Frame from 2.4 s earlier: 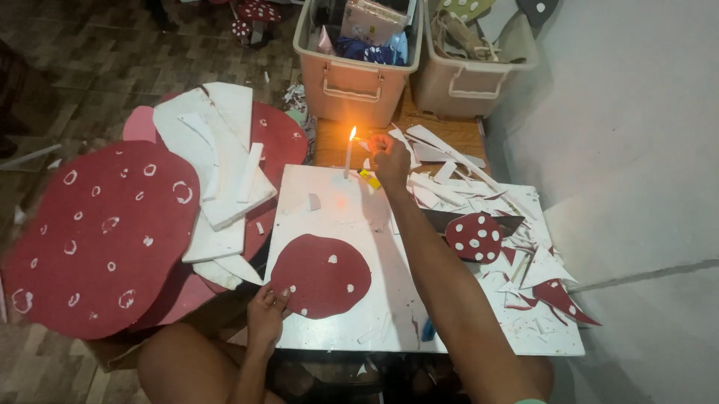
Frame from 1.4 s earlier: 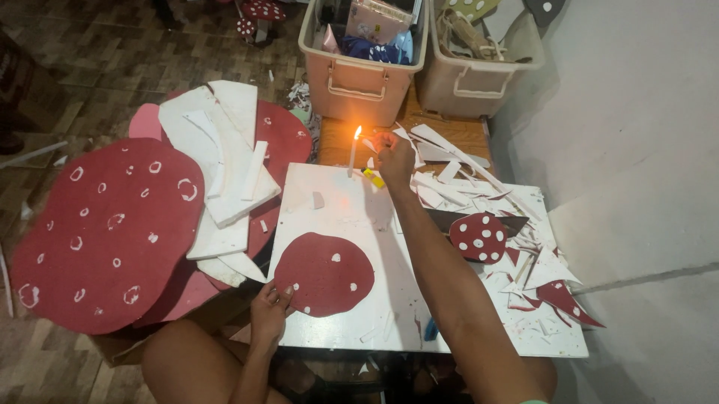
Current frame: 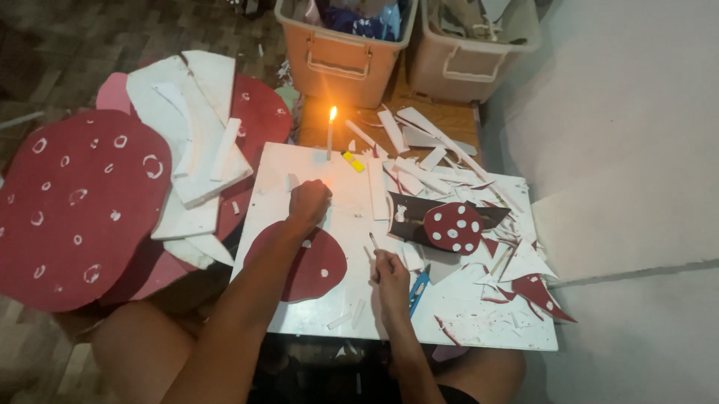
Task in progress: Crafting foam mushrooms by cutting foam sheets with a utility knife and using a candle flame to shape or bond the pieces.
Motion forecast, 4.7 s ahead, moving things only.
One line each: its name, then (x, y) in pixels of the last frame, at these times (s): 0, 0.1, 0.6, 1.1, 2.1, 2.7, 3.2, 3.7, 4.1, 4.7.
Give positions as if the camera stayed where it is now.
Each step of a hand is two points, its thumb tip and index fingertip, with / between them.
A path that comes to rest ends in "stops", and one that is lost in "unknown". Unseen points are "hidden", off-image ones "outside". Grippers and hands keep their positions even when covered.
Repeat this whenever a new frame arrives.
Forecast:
thin glue stick: (373, 241) (377, 242) (360, 231) (326, 251) (347, 231) (333, 249) stops
white foam dot: hidden hidden (307, 236) (308, 252) (299, 250) (304, 243) (304, 247) stops
left hand: (326, 200)/(325, 198) (328, 201)/(326, 201) (304, 241)/(305, 238) (302, 260)/(305, 256) (292, 252)/(289, 252) (303, 240)/(302, 232) (300, 238)/(296, 233) (303, 239)/(302, 238) (304, 246)/(293, 254) (303, 266)/(314, 248)
right hand: (381, 254)/(374, 252) (384, 255)/(376, 253) (370, 235)/(366, 236) (333, 249)/(335, 251) (355, 238)/(351, 237) (336, 250)/(335, 250) stops

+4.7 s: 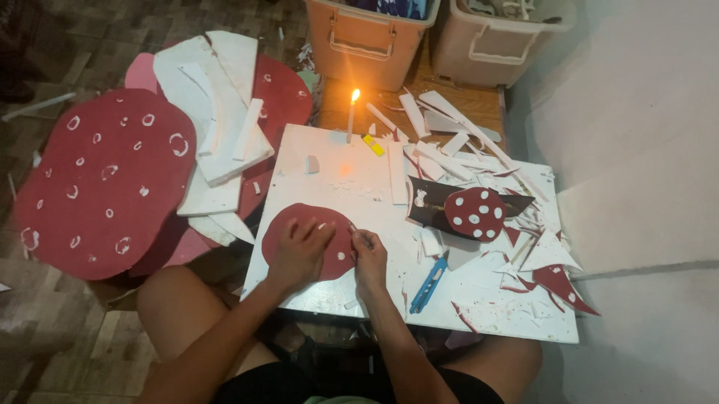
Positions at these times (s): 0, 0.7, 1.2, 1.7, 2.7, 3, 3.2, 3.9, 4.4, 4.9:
thin glue stick: (354, 230) (352, 232) (370, 222) (382, 223) (344, 213) (342, 214) (349, 218) (359, 217) (354, 230) (354, 231)
white foam dot: hidden hidden hidden hidden (335, 208) (334, 208) (323, 206) (282, 233) (297, 250) (297, 250)
left hand: (326, 243)/(337, 227) (316, 244)/(326, 230) (335, 178)/(337, 172) (345, 174)/(343, 172) (329, 214)/(331, 206) (329, 212)/(331, 204) (320, 210)/(319, 202) (285, 234)/(279, 235) (294, 261)/(297, 256) (286, 265)/(298, 254)
right hand: (356, 233)/(354, 233) (353, 233)/(351, 234) (374, 230)/(369, 230) (386, 230)/(382, 229) (351, 207)/(351, 219) (341, 215)/(345, 214) (353, 225)/(351, 222) (344, 230)/(353, 224) (341, 242)/(347, 235) (340, 246)/(346, 239)

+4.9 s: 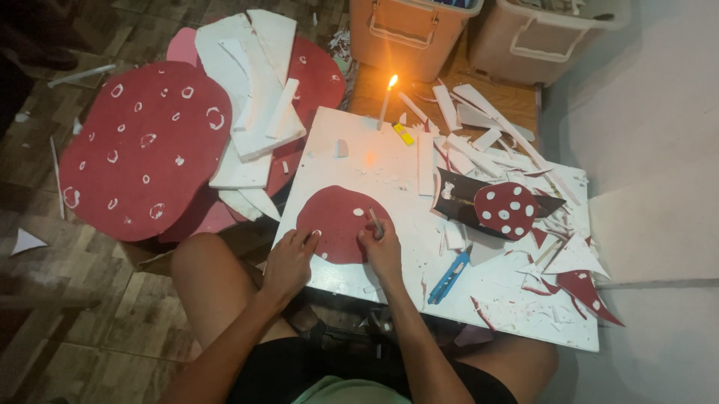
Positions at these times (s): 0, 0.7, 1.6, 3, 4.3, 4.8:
thin glue stick: (375, 219) (373, 216) (402, 84) (420, 227) (434, 204) (395, 191)
white foam dot: hidden hidden hidden hidden (382, 202) (363, 202)
left hand: (306, 247)/(318, 236) (305, 248)/(317, 232) (314, 259)/(320, 253) (370, 169)/(367, 169) (377, 204)/(373, 199) (355, 204)/(357, 202)
right hand: (360, 233)/(366, 226) (364, 225)/(366, 222) (413, 92)/(409, 100) (426, 240)/(415, 239) (430, 206)/(430, 202) (382, 193)/(377, 202)

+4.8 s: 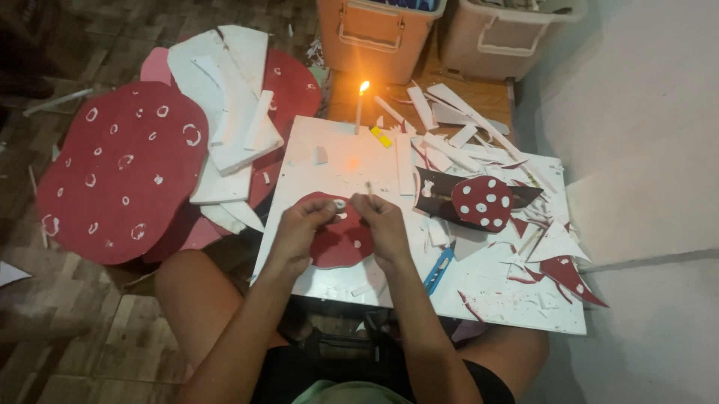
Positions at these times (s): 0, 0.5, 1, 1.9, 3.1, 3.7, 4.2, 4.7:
thin glue stick: (370, 191) (367, 218) (363, 220) (363, 221) (372, 81) (388, 112) (419, 208) (384, 201)
white foam dot: (339, 204) (305, 258) (307, 256) hidden (303, 251) hidden hidden hidden
left hand: (331, 207)/(333, 205) (302, 266)/(305, 262) (300, 257)/(306, 255) (312, 258)/(305, 249) (277, 240)/(273, 246) (328, 197)/(329, 196) (365, 179)/(363, 177) (360, 200)/(357, 194)
right hand: (356, 194)/(353, 203) (359, 224)/(353, 235) (356, 224)/(351, 236) (357, 225)/(352, 236) (372, 88)/(375, 86) (389, 119)/(391, 125) (425, 219)/(420, 219) (390, 204)/(390, 208)

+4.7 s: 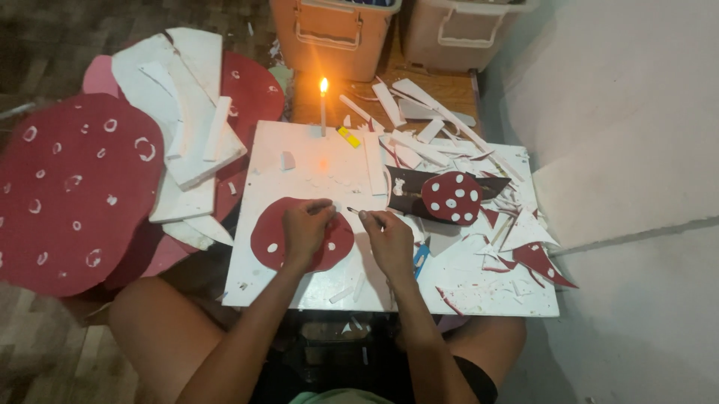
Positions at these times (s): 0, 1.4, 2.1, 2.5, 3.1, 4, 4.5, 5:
thin glue stick: (355, 211) (367, 202) (375, 212) (375, 220) (351, 224) (349, 223) (357, 224) (370, 204)
white foam dot: (335, 208) (331, 222) (330, 240) (330, 250) (330, 251) (327, 254) (317, 244) (317, 244)
left hand: (331, 211)/(328, 205) (331, 219)/(328, 209) (328, 240)/(331, 237) (327, 254)/(330, 255) (328, 260)/(329, 256) (325, 262)/(327, 247) (315, 238)/(311, 226) (333, 183)/(332, 180)
right hand: (361, 213)/(362, 217) (366, 206)/(374, 202) (370, 221)/(367, 225) (367, 227)/(365, 232) (341, 242)/(347, 236) (337, 246)/(345, 236) (348, 237)/(350, 232) (377, 211)/(371, 213)

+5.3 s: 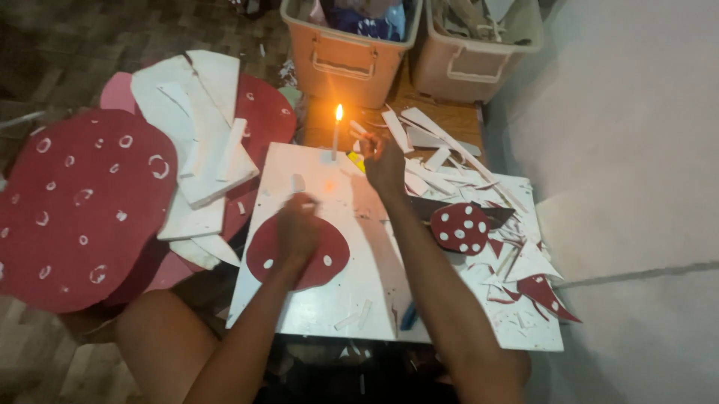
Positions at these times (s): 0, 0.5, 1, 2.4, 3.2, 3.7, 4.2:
thin glue stick: (359, 135) (344, 123) (344, 122) (350, 236) (350, 257) stops
white foam dot: hidden (274, 239) (274, 252) (322, 261) (315, 270) stops
left hand: (314, 211)/(315, 213) (274, 244)/(273, 243) (276, 256)/(276, 254) (323, 267)/(316, 259) (310, 265)/(305, 273) (308, 264)/(306, 271) (315, 270)/(307, 264)
right hand: (364, 140)/(366, 139) (356, 131)/(353, 128) (351, 128)/(348, 133) (362, 245)/(356, 239) (352, 257)/(349, 258) stops

